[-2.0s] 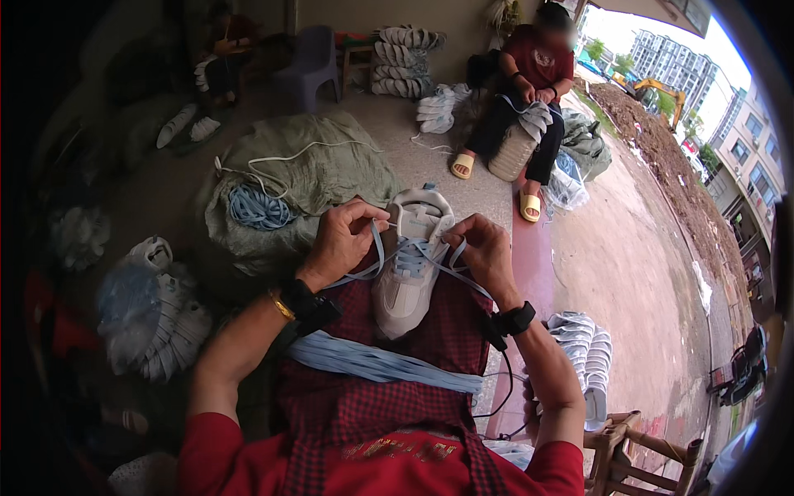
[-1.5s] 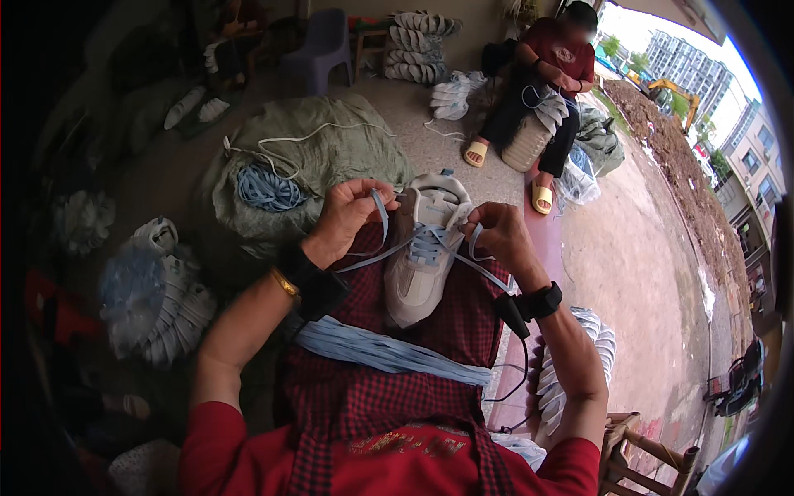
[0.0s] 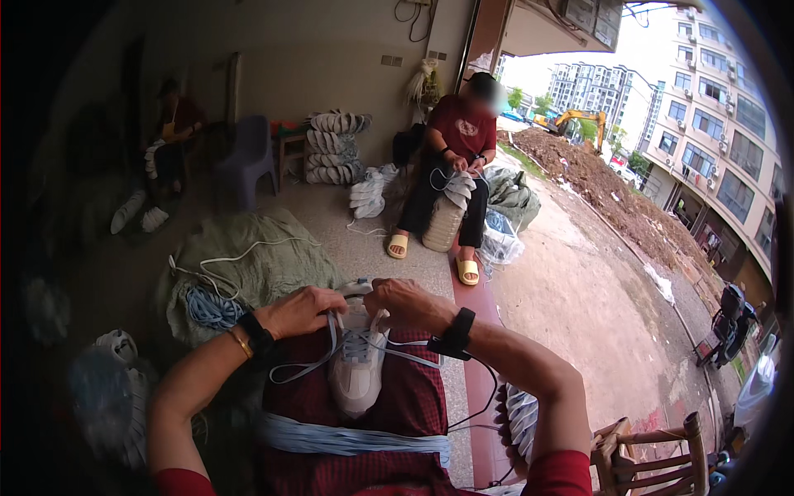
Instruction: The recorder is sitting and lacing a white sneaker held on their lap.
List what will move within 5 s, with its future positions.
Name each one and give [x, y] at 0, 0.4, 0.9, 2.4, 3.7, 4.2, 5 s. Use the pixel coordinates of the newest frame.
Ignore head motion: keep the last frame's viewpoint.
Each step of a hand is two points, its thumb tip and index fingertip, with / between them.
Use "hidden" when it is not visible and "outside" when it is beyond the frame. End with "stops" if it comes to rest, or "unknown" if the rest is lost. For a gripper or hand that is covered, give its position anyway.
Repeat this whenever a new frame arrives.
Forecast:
left hand: [328, 319]/[343, 311] [319, 329]/[326, 322] [312, 294]/[323, 299] [363, 325]/[368, 320] [338, 306]/[338, 297] [325, 331]/[333, 332] [314, 341]/[324, 332]
right hand: [381, 314]/[375, 308] [329, 320]/[336, 314] [435, 272]/[437, 271] [380, 330]/[380, 314] [489, 372]/[484, 371] [368, 322]/[364, 320] [353, 323]/[354, 315]

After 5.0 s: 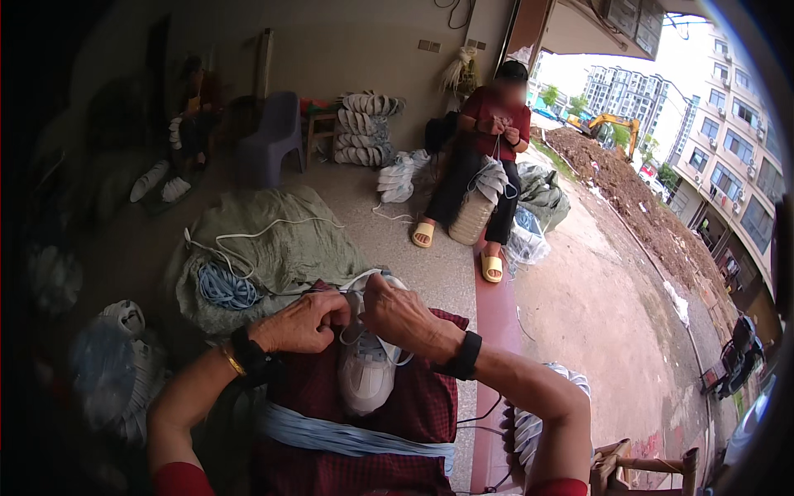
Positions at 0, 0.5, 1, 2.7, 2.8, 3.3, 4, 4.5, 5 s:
left hand: [329, 332]/[341, 323] [343, 298]/[351, 283] [307, 286]/[307, 283] [281, 259]/[291, 254] [296, 256]/[307, 252] [380, 307]/[388, 305] stops
right hand: [373, 317]/[374, 308] [437, 299]/[447, 298] [488, 313]/[488, 312] [439, 295]/[437, 292] [435, 294]/[434, 292] [413, 315]/[415, 314] [404, 323]/[412, 319] [402, 316]/[403, 300] [401, 317]/[402, 310]

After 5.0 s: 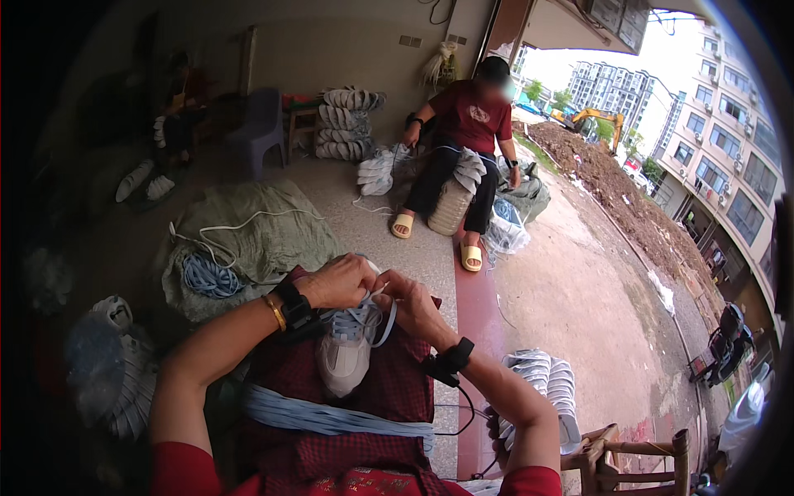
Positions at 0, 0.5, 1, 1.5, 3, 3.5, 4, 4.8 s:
white sneaker with blue laces: [347, 340] [347, 332] [346, 325] [342, 329] [345, 345] [344, 322] stops
light blue shoelace: [351, 322] [347, 318] [348, 313] [352, 316] [381, 322] [360, 312] [330, 308] [330, 308]
left hand: [360, 290]/[363, 290] [277, 246]/[281, 248] [301, 271]/[306, 267] [327, 285]/[326, 282] [354, 290]/[357, 283] [320, 289]/[323, 273] [304, 432]/[301, 349] outside/[86, 416]
right hand: [378, 298]/[379, 292] [387, 301]/[378, 286] [467, 190]/[470, 159] [385, 267]/[390, 264] [369, 284]/[369, 276] [431, 292]/[429, 288] outside unknown

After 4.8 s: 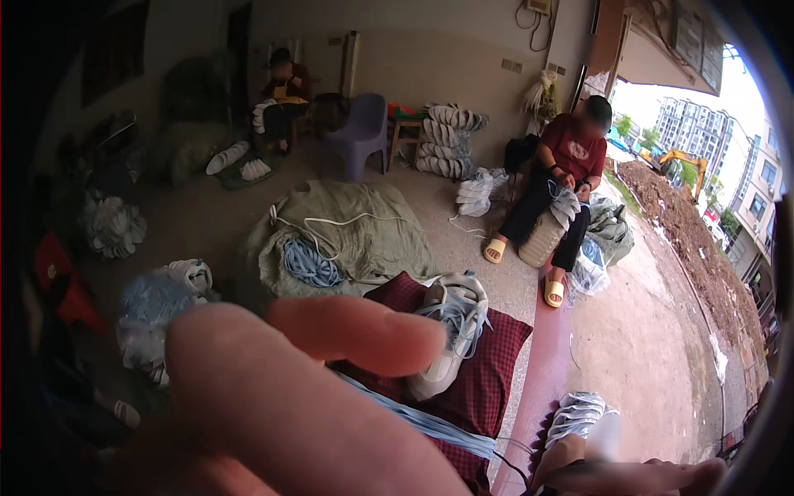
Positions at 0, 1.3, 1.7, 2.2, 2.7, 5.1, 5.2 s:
white sneaker with blue laces: [452, 332] [452, 332] [452, 332] [452, 343] [512, 295] [533, 341] [480, 318]
light blue shoelace: [457, 322] [457, 322] [457, 322] [457, 322] [526, 285] [559, 321] [510, 311]
stack of unlaced white sneaker uppers: hidden hidden hidden hidden [446, 344] [309, 191] [283, 217]
left hand: outside/[350, 430] outside [412, 323]/[414, 300] [409, 287]/[408, 294] [404, 291]/[405, 298] [278, 225]/[302, 227] [275, 244]/[302, 244]

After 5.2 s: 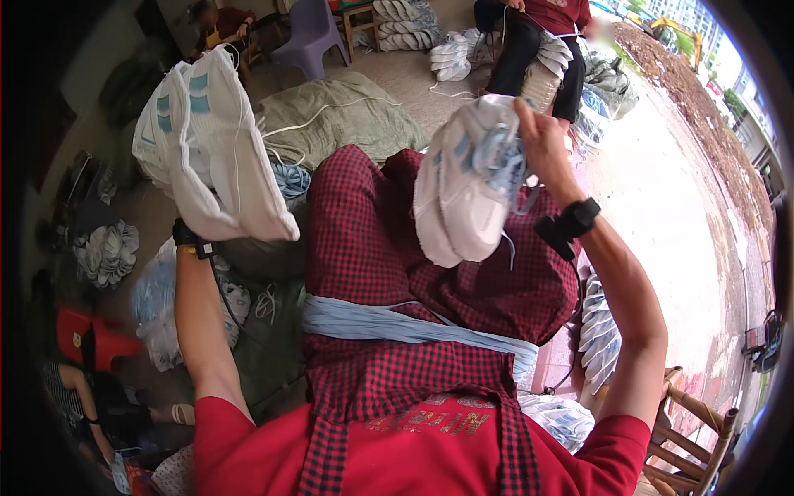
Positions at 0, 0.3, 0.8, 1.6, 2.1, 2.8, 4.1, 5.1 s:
white sneaker with blue laces: [469, 180] [444, 248] hidden hidden hidden hidden hidden hidden
light blue shoelace: [502, 161] [444, 234] hidden hidden hidden hidden hidden hidden
stack of unlaced white sneaker uppers: [213, 149] [348, 174] [432, 214] [444, 218] [442, 213] [448, 200] stops
light blue shoelace: hidden hidden hidden hidden hidden [437, 295] [525, 185] [447, 277]
left hand: [221, 179]/[253, 165] [287, 134]/[314, 125] [416, 169]/[433, 160] [460, 174]/[429, 137] [430, 183]/[413, 137] [423, 277]/[427, 272] [178, 152]/[181, 161] [442, 269]/[425, 282]
right hand: [520, 114]/[519, 131] [434, 188]/[436, 178] [461, 190]/[469, 151] [465, 174]/[475, 137] [489, 187]/[494, 154] [471, 298]/[471, 299] [697, 247]/[687, 250] [459, 268]/[446, 285]

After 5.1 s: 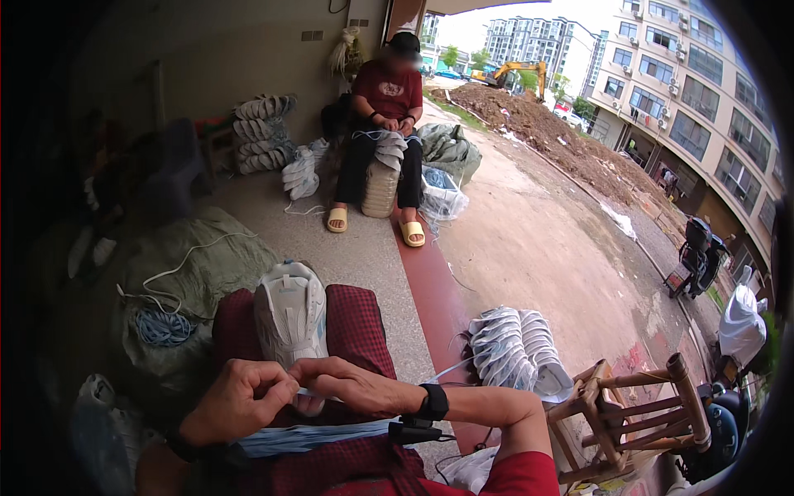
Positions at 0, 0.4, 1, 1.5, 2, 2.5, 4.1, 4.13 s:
stack of unlaced white sneaker uppers: [292, 320] [292, 320] [298, 336] stops
light blue shoelace: [301, 392] [310, 362] [322, 331] [315, 329] [303, 334] [306, 333] [305, 339] [301, 340]
left hand: [292, 387]/[286, 400] [301, 364]/[293, 373] [292, 335]/[285, 337] [294, 332]/[286, 335] [293, 336]/[288, 333] [298, 337]/[294, 332] [278, 350]/[278, 346] [272, 350]/[273, 348]
right hand: [309, 382]/[307, 397] [306, 359]/[308, 366] [317, 333]/[324, 330] [312, 326]/[319, 331] [312, 332]/[323, 329] [316, 334]/[319, 331] [339, 342]/[334, 330] [336, 344]/[331, 332]

